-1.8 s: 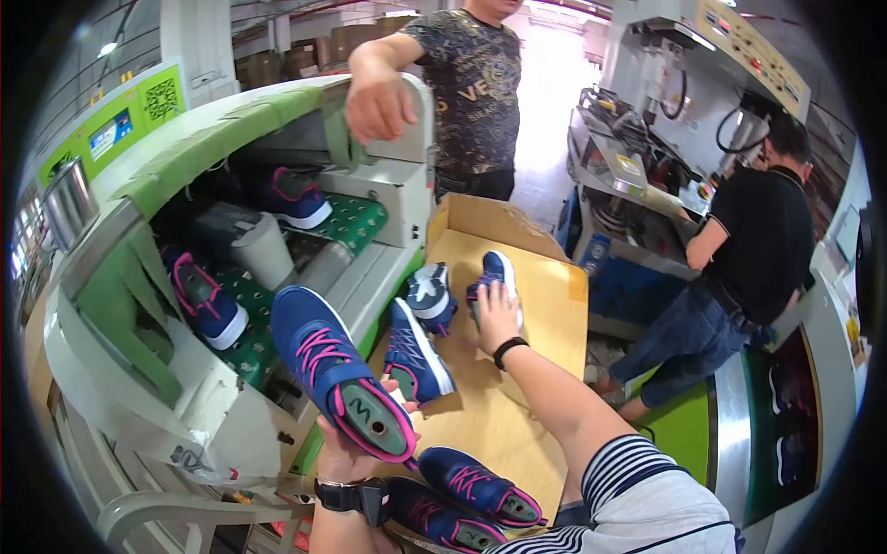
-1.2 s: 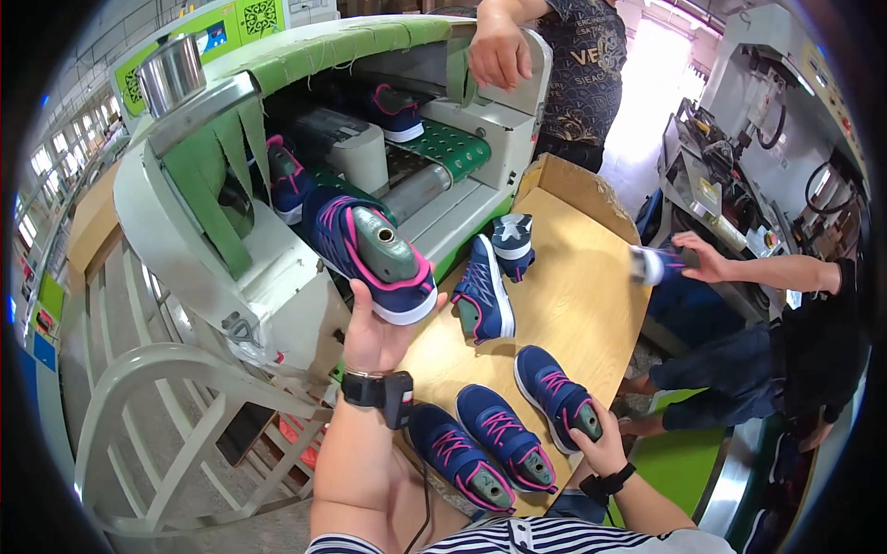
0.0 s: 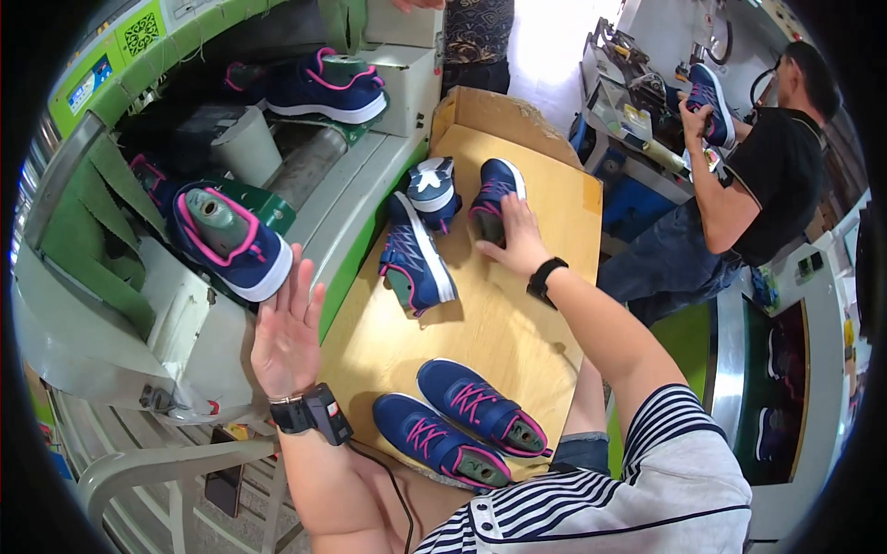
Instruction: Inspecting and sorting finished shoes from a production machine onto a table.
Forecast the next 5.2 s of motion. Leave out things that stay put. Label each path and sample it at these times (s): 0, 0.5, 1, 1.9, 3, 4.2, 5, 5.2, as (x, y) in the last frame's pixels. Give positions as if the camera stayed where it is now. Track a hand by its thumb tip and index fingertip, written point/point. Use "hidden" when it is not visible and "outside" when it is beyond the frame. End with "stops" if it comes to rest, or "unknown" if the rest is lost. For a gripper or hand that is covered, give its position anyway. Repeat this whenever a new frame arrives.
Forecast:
navy and pink sneaker: (233, 242) (202, 233) (202, 233) (202, 233) (202, 233) hidden hidden hidden
navy and pink sneaker: (496, 201) (515, 262) (528, 295) (528, 295) (551, 264) (280, 97) stops
navy and pink sneaker: (414, 259) (414, 259) (408, 255) (403, 288) (245, 240) (180, 209) stops
navy and pink sneaker: hidden hidden hidden hidden (444, 248) (444, 248) (534, 329) (526, 348)
left hand: (263, 307)/(272, 256) (254, 303)/(281, 263) (291, 301)/(313, 262) (371, 307)/(391, 307) (257, 302)/(276, 260) (253, 310)/(280, 266) (285, 299)/(311, 267) (289, 292)/(315, 265)
right hand: (487, 233)/(503, 192) (542, 284)/(547, 248) (409, 298)/(436, 240) (414, 318)/(421, 268) (584, 282)/(576, 265) (536, 344)/(542, 304) (534, 358)/(548, 305) (546, 401)/(536, 360)

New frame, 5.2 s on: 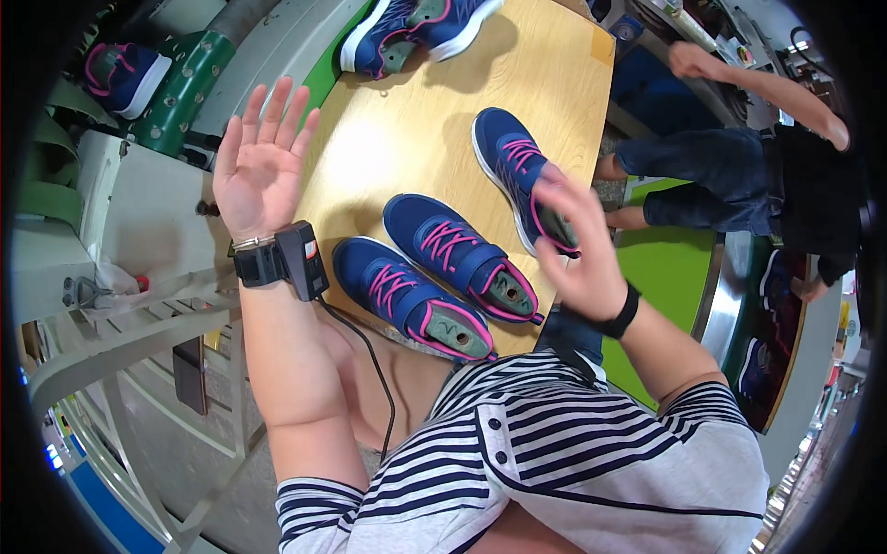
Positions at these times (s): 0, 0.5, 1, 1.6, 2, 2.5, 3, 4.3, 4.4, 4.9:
navy and pink sneaker: (377, 42) (377, 42) (377, 42) (377, 42) (377, 42) (382, 26) (398, 219) (430, 258) stops
navy and pink sneaker: (412, 298) (387, 290) (410, 157) (143, 72) (106, 78) hidden hidden hidden hidden hidden
navy and pink sneaker: (460, 258) (460, 258) (460, 258) (467, 246) outside hidden hidden hidden hidden hidden
navy and pink sneaker: (455, 21) (455, 21) (455, 21) (455, 21) (455, 21) (455, 21) (455, 21) (455, 21) (466, 18) (524, 140)
left hand: (233, 119)/(267, 86) (229, 131)/(259, 93) (271, 127)/(293, 80) (164, 129)/(230, 61) (173, 119)/(212, 75) (190, 134)/(217, 84) (331, 140)/(323, 121) (356, 183)/(347, 150) (355, 177)/(345, 148) (357, 164)/(348, 142)
right hand: (547, 249)/(537, 192) (430, 333)/(385, 284) (500, 182)/(521, 52) (507, 276)/(518, 212) outside (368, 52)/(386, 26) (423, 265)/(446, 173) (423, 87)/(455, 20) (431, 72)/(468, 11) (544, 185)/(557, 122)

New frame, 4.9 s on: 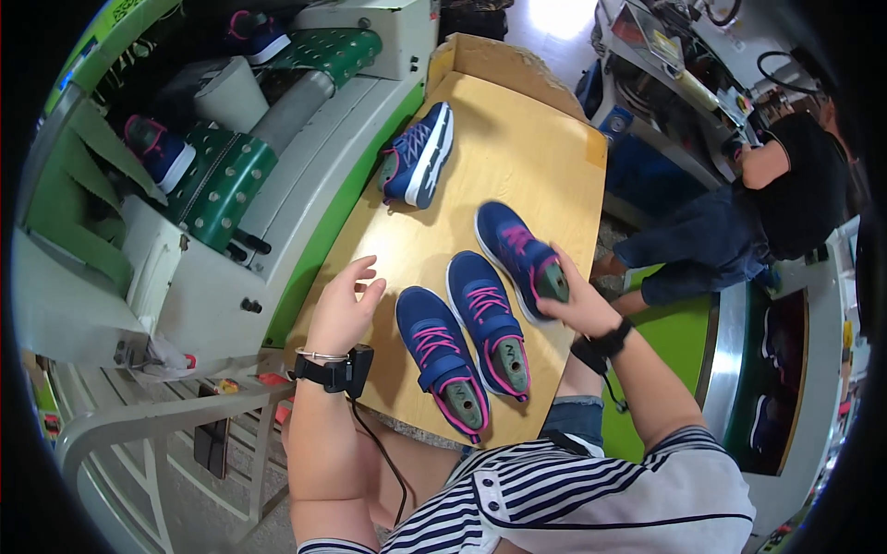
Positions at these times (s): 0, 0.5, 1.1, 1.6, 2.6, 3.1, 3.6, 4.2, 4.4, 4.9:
navy and pink sneaker: (488, 325) (488, 325) (488, 325) (488, 325) (488, 325) (488, 325) (487, 325) (524, 243) (418, 56) (265, 31)
navy and pink sneaker: (521, 259) (528, 290) (528, 290) (521, 272) (266, 37) stops
navy and pink sneaker: (417, 155) (414, 158) (410, 249) (203, 190) (162, 170) stops
navy and pink sneaker: hidden hidden hidden (443, 173) (447, 171) (461, 180) (275, 232) (237, 194) (217, 197) (182, 183)
left hand: (378, 283)/(369, 260) (379, 285)/(369, 262) (331, 274)/(442, 238) (192, 241)/(230, 185) (316, 239)/(331, 219) (354, 240)/(383, 217) (266, 267)/(348, 202) (299, 247)/(323, 216) (288, 255)/(314, 231) (266, 249)/(289, 225)
right hand: (540, 298)/(550, 239) (413, 201)/(385, 184) (438, 313)/(457, 201) (542, 309)/(557, 276) (412, 145)/(441, 88) (492, 200)/(506, 138) (500, 397)/(524, 323) (569, 279)/(555, 236) (496, 93)/(491, 59) (348, 85)/(342, 70)

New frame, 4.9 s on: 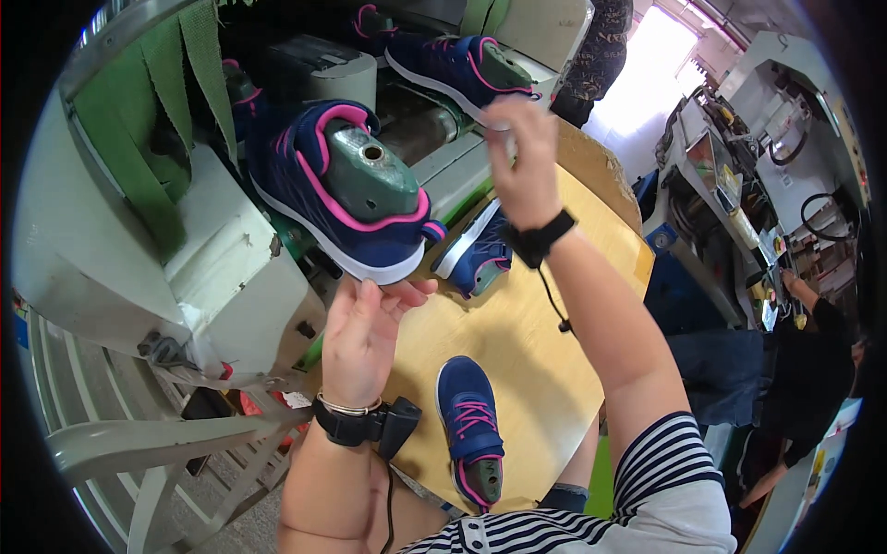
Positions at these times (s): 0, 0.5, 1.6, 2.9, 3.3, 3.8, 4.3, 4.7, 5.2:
navy and pink sneaker: (340, 187) (322, 179) (240, 99) stops
navy and pink sneaker: (475, 252) (504, 269) (528, 421) (535, 419) (536, 434) stops
navy and pink sneaker: hidden hidden hidden (528, 225) (528, 225) (532, 232) (586, 323) (569, 402) (352, 219)
left hand: (364, 284)/(393, 267) (354, 286)/(368, 246) (461, 336)/(470, 327) (443, 323)/(453, 315) (436, 329)/(446, 320) (454, 329)/(461, 320) (495, 345)/(527, 401) (455, 355)/(545, 380) (351, 277)/(407, 233)
right hand: (484, 141)/(484, 123) (513, 306)/(537, 260) (514, 451)/(543, 410) (525, 451)/(546, 414) (540, 320)/(546, 271) (542, 265)/(567, 250) (585, 377)/(607, 345) (593, 361)/(638, 346) (528, 474)/(562, 418)

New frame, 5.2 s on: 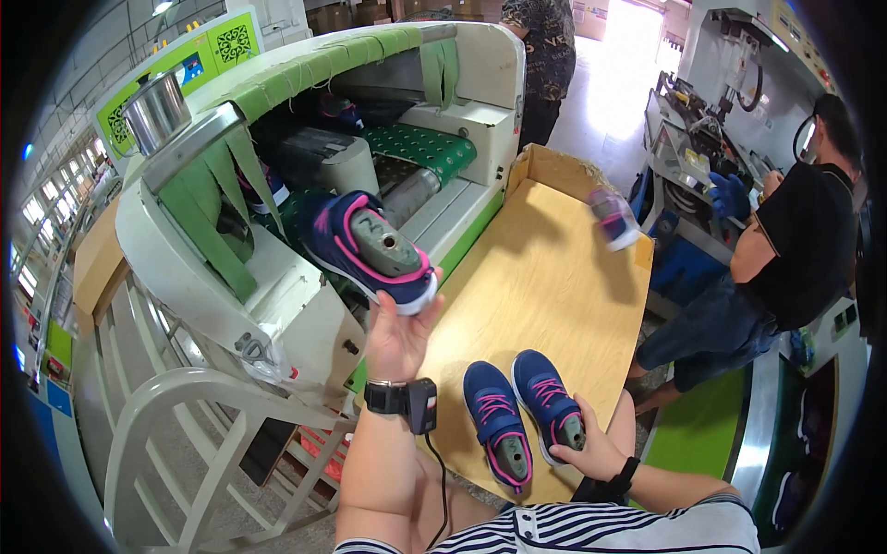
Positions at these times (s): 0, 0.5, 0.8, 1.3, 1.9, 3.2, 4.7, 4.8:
navy and pink sneaker: (549, 404) (537, 182) (426, 134) stops
navy and pink sneaker: (367, 249) (342, 233) stops
navy and pink sneaker: hidden (481, 242) (481, 242) (545, 245) (541, 390) (532, 392) (544, 407) (544, 407)
left hand: (376, 293)/(410, 262) (358, 290)/(385, 263) (391, 296)/(408, 267) (409, 302)/(431, 277) (493, 359)/(514, 343) (615, 481)/(640, 511) (446, 331)/(451, 323) (447, 330)/(453, 322)
right hand: (556, 450)/(578, 396) (572, 219)/(590, 172) (452, 156)/(455, 108) (519, 261)/(554, 226) (558, 427)/(572, 382) (554, 420)/(569, 380) (533, 331)/(544, 293) (537, 330)/(551, 297)

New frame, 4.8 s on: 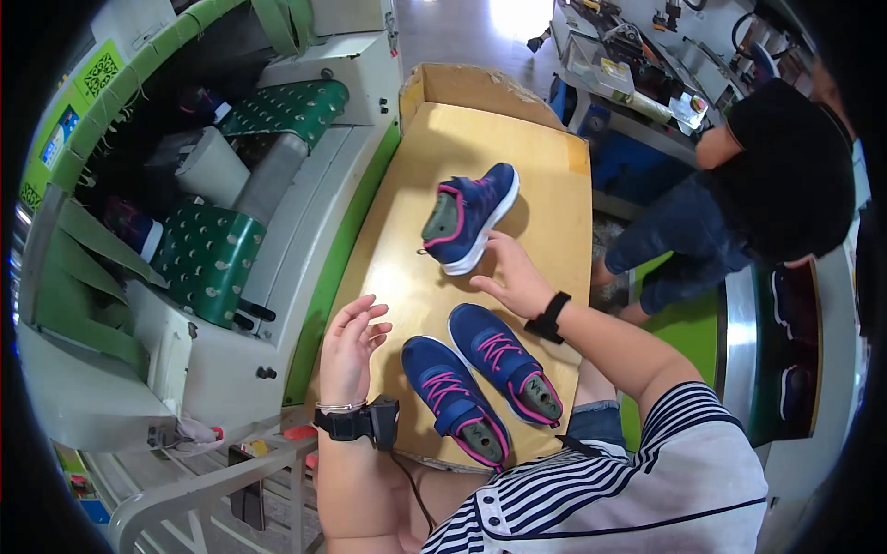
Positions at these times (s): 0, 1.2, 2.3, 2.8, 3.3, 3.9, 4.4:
navy and pink sneaker: (504, 363) (522, 325) (234, 106) stops
navy and pink sneaker: (471, 217) (235, 279) (164, 264) stops
navy and pink sneaker: hidden hidden hidden hidden (425, 255) (425, 255) (431, 236)
left hand: (365, 314)/(370, 300) (238, 328)/(260, 265) (329, 315)/(330, 296) (325, 316)/(328, 303) (330, 317)/(335, 304) (330, 307)/(336, 292) (318, 299)/(323, 285)
right hand: (473, 278)/(480, 233) (566, 332)/(565, 291) (521, 427)/(502, 389) (509, 429)/(492, 386) (512, 433)/(495, 390) (474, 400)/(457, 360) (422, 260)/(434, 215)

